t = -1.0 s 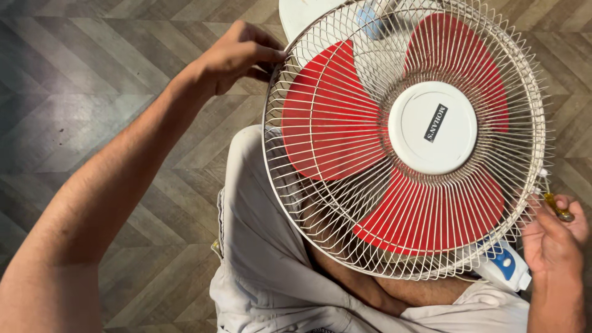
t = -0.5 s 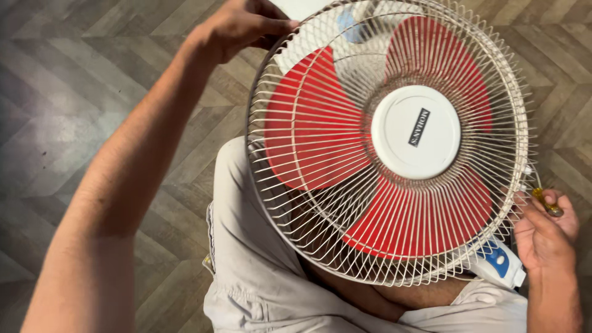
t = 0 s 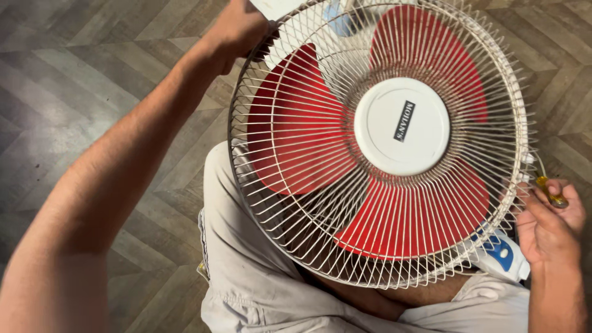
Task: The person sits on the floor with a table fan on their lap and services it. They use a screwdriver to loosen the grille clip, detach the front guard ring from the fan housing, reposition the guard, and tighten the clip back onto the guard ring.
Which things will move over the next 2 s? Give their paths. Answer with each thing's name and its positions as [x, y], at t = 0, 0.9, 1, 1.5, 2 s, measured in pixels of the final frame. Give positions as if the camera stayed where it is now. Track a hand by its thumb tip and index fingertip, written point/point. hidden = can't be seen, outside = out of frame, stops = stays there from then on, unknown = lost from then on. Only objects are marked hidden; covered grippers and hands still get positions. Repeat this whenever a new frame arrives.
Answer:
table fan with red blades and wire guard: [392, 132] [388, 142] [384, 145] [376, 140] [370, 145]
yellow-handled screwdriver: [548, 190] [539, 193] [534, 195] [545, 178] outside
left hand: [272, 23]/[277, 30] [302, 3]/[301, 21] [303, 2]/[302, 21] outside/[325, 1] outside/[342, 1]
right hand: [523, 198]/[549, 200] [523, 197]/[540, 197] [522, 195]/[540, 196] [534, 187]/[553, 184] [564, 129]/[591, 128]

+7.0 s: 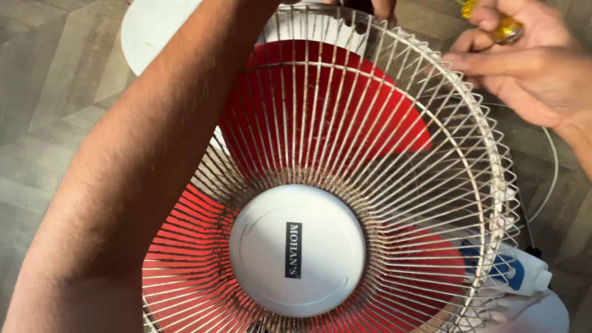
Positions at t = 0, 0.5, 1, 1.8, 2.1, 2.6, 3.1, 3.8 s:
table fan with red blades and wire guard: [300, 240] [302, 269] [272, 236] [312, 264] [320, 264] [276, 239] outside outside
yellow-handled screwdriver: [487, 17] [587, 26] outside [561, 252] [548, 265] [587, 328] [530, 296] [514, 293]
right hand: [461, 56]/[486, 27] [499, 59]/[557, 38] [537, 230]/[591, 227] [522, 249]/[565, 252] [514, 254]/[547, 261] outside/[560, 318] [522, 315]/[522, 299] [514, 305]/[518, 290]

